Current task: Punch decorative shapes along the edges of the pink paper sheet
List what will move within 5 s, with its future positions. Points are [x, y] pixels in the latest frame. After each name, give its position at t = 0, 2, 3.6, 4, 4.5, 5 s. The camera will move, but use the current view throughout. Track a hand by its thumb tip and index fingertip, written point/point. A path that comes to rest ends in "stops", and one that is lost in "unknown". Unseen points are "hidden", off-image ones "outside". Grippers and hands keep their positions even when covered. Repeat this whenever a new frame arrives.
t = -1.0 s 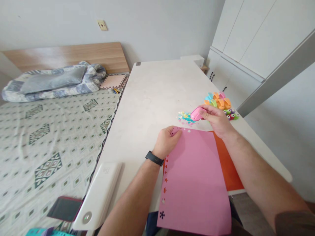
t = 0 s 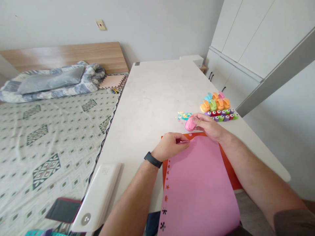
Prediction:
pink paper sheet: [198, 183] hidden [191, 186] [190, 187] [192, 186] [189, 182]
pink craft punch: [190, 123] [117, 121] stops
blue craft punch: [208, 97] [208, 97] [208, 97] [208, 97] [206, 96] [196, 105]
right hand: [193, 118]/[192, 123] [113, 116]/[118, 118] [132, 102]/[137, 103] [202, 89]/[204, 87] [206, 95]/[210, 93] [197, 100]/[203, 101]

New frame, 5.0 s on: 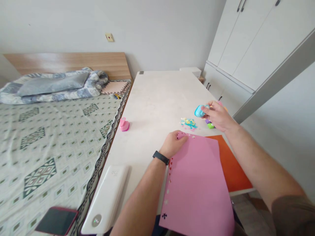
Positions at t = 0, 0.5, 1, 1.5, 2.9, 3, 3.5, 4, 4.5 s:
pink paper sheet: [196, 182] [198, 177] [198, 176] [198, 175] [197, 175] [197, 175] [198, 175] stops
blue craft punch: [200, 111] [201, 125] [202, 124] [200, 130] [199, 132] [199, 132] [199, 132] [200, 132] [200, 127]
right hand: [201, 107]/[206, 108] [200, 125]/[197, 119] [201, 124]/[197, 120] [198, 133]/[194, 125] [200, 131]/[194, 127] [200, 131]/[194, 127] [198, 132]/[195, 129] [198, 129]/[196, 128] [201, 124]/[197, 121]

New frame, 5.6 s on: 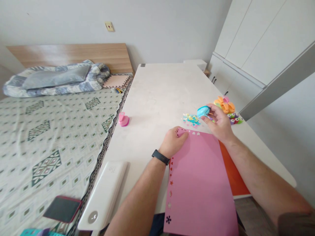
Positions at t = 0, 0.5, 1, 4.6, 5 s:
pink paper sheet: [199, 180] [203, 185] [203, 186] [200, 191] [200, 187]
blue craft punch: [203, 111] [203, 112] [200, 117] [131, 119] [131, 119]
left hand: [188, 132]/[187, 135] [193, 141]/[190, 144] [194, 147]/[194, 149] [191, 139]/[193, 136] [189, 142]/[185, 144]
right hand: [201, 119]/[206, 106] [203, 118]/[206, 107] [205, 115]/[204, 110] [137, 104]/[142, 106] [209, 92]/[211, 92]

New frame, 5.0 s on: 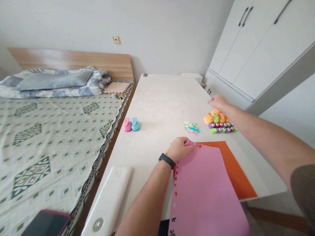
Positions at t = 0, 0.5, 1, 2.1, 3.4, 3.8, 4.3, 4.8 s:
pink paper sheet: [205, 190] [207, 188] [206, 186] [202, 179] stops
orange craft punch: [216, 112] hidden hidden [211, 128] [209, 134] stops
left hand: [193, 147]/[189, 149] [194, 146]/[190, 148] [194, 144]/[192, 146] [192, 137]/[189, 138] stops

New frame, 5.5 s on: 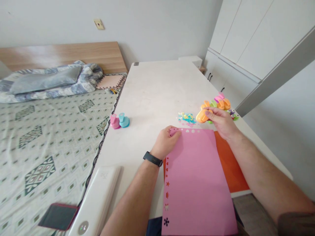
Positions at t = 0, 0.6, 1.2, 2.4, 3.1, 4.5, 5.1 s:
pink paper sheet: [196, 178] [198, 183] [198, 184] [196, 194] [197, 190] [195, 185] [194, 181]
orange craft punch: [203, 116] [200, 114] [197, 121] [133, 120] stops
pink craft punch: [220, 98] [220, 98] [220, 98] [220, 98] [220, 98] [214, 84] [201, 119]
left hand: [182, 132]/[180, 133] [184, 137]/[183, 139] [187, 141]/[182, 144] [185, 138]/[188, 132] [185, 139]/[186, 135] [183, 139]/[181, 141] [180, 133]/[179, 135]
right hand: [206, 112]/[203, 109] [203, 114]/[202, 107] [201, 116]/[197, 116] [125, 115]/[134, 117] [130, 108]/[138, 112] [215, 84]/[217, 86] [204, 120]/[202, 112]

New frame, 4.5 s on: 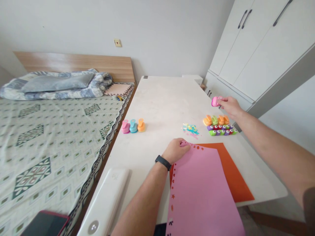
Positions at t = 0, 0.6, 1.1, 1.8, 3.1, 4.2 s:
pink paper sheet: [201, 191] [199, 187] [201, 183] [199, 181] stops
pink craft punch: [216, 102] [206, 130] [207, 134] [207, 137] stops
left hand: [190, 147]/[187, 149] [187, 141]/[185, 143] [188, 138]/[185, 140] stops
right hand: [217, 101]/[218, 103] [208, 131]/[206, 124] [208, 132]/[205, 129] [208, 136]/[203, 132] stops

